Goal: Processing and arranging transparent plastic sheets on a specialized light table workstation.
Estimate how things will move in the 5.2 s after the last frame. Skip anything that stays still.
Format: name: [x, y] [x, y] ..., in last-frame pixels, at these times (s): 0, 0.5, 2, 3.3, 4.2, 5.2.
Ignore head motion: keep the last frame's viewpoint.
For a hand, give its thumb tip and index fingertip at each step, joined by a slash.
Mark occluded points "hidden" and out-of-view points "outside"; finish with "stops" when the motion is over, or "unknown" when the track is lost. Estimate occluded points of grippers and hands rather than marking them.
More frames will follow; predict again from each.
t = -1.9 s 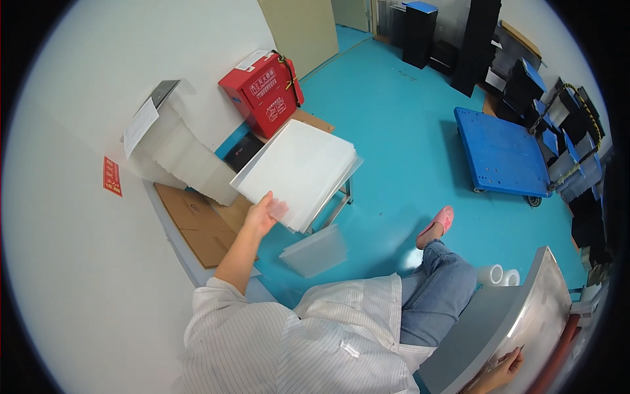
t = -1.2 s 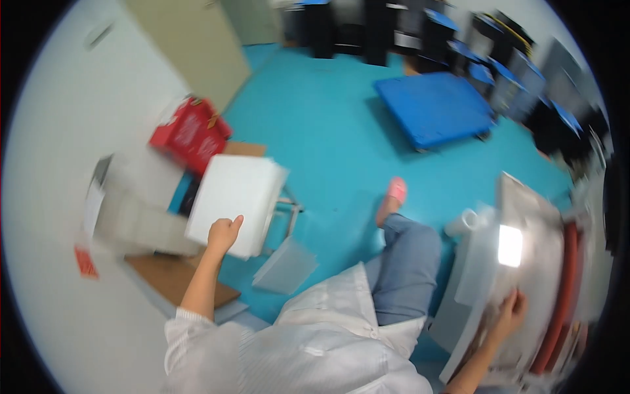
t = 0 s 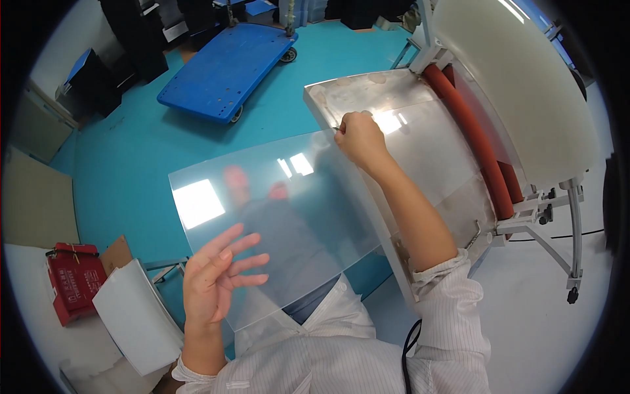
small metal cutting blade: [337, 130] [395, 241] [395, 190] [352, 128] [409, 239] [406, 173]
transparent plastic sheet: [274, 225] [275, 225] [285, 219] [287, 221] [281, 223] [139, 318]
transparent plastic sheet: [413, 172] [413, 172] [413, 172] [288, 221] [285, 227] [137, 320]
left hand: [226, 249]/[239, 229] [223, 247]/[235, 224] [261, 236]/[266, 223] [237, 234]/[250, 224] [223, 242]/[237, 225] [145, 357]/[147, 347]
right hand: [343, 135]/[346, 135] [402, 240]/[405, 240] [395, 197]/[394, 198] [354, 133]/[358, 135] [411, 241]/[417, 243] [402, 183]/[403, 184]

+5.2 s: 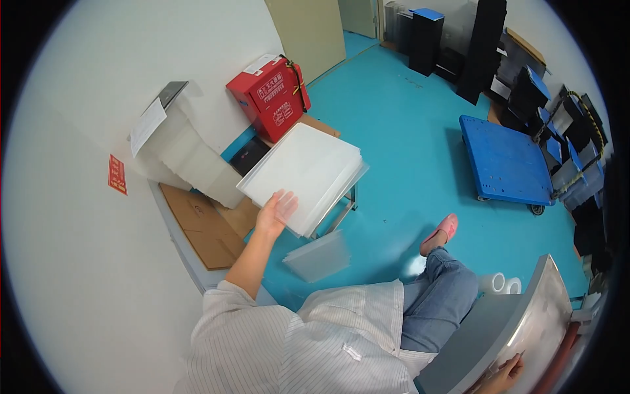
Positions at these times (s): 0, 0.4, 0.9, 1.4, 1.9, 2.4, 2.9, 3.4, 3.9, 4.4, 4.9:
small metal cutting blade: [523, 354] [520, 354] [512, 351] [537, 311] [530, 290] [466, 380] [509, 343] [516, 348] [519, 348] [520, 349] [513, 351]
transparent plastic sheet: hidden [526, 321] [526, 321] [525, 309] [535, 296] [526, 298] [490, 284] [357, 180] [301, 181] [304, 178] [314, 177]
left hand: [271, 192]/[280, 192] [280, 207]/[268, 223] [446, 267]/[442, 281] [478, 285]/[478, 282] [485, 269]/[484, 267] [487, 267]/[485, 264] [455, 262]/[455, 253] [316, 198]/[320, 185] [278, 197]/[278, 187] [281, 206]/[275, 223] [383, 217]/[369, 234]
right hand: [517, 355]/[513, 357] [517, 357]/[514, 357] [512, 352]/[509, 354] [534, 316]/[532, 318] [530, 297]/[529, 298] [470, 384]/[470, 385] [507, 347]/[504, 349] [513, 352]/[509, 354] [516, 349]/[509, 355] [519, 349]/[511, 354] [510, 354]/[508, 355]

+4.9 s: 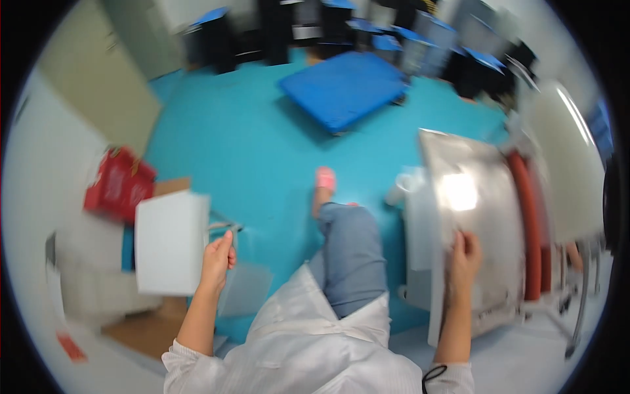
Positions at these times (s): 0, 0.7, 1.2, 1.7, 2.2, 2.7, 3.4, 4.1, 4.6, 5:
small metal cutting blade: [460, 230] [464, 196] [438, 171] [447, 236] [448, 233] [466, 223] [472, 227] [464, 230] [457, 226] [437, 178]
transparent plastic sheet: [453, 222] [398, 216] [381, 207] [387, 208] [287, 201] [165, 247] [171, 243] stops
left hand: [230, 232]/[231, 253] [373, 216]/[378, 210] [340, 209]/[347, 204] [349, 200]/[356, 195] [232, 226]/[239, 210] [157, 276]/[153, 266] [173, 271]/[179, 288] [191, 219]/[169, 216] [191, 217]/[168, 216] [261, 210]/[269, 210]
right hand: [460, 234]/[458, 237] [464, 201]/[465, 204] [441, 177]/[443, 179] [450, 241]/[453, 243] [450, 238]/[450, 241] [465, 228]/[463, 231] [471, 231]/[468, 234] [463, 235]/[461, 239] [458, 230]/[458, 233] [440, 186]/[441, 188]

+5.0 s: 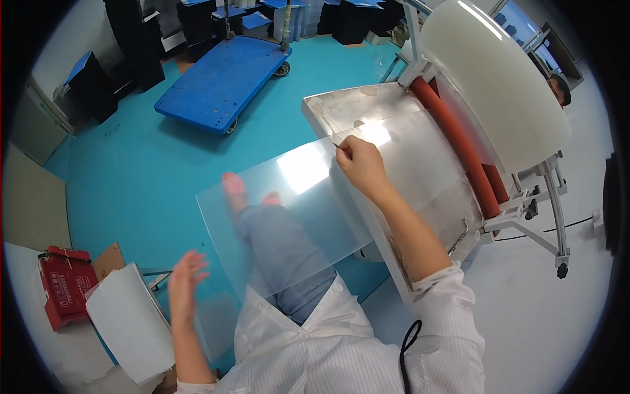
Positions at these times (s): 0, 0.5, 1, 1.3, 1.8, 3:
small metal cutting blade: [337, 146] [332, 138] [396, 247] [385, 190] [390, 180] [401, 178]
transparent plastic sheet: [285, 215] [273, 219] [272, 228] [168, 266] [129, 335] [129, 329]
left hand: [179, 263]/[187, 255] [230, 235]/[245, 223] [215, 238]/[228, 224] [149, 313]/[148, 293] [138, 362]/[138, 352] [118, 271]/[105, 273]
right hand: [343, 152]/[345, 154] [338, 144]/[341, 143] [400, 248]/[404, 248] [389, 195]/[392, 198] [387, 186]/[388, 191] [401, 182]/[399, 183]

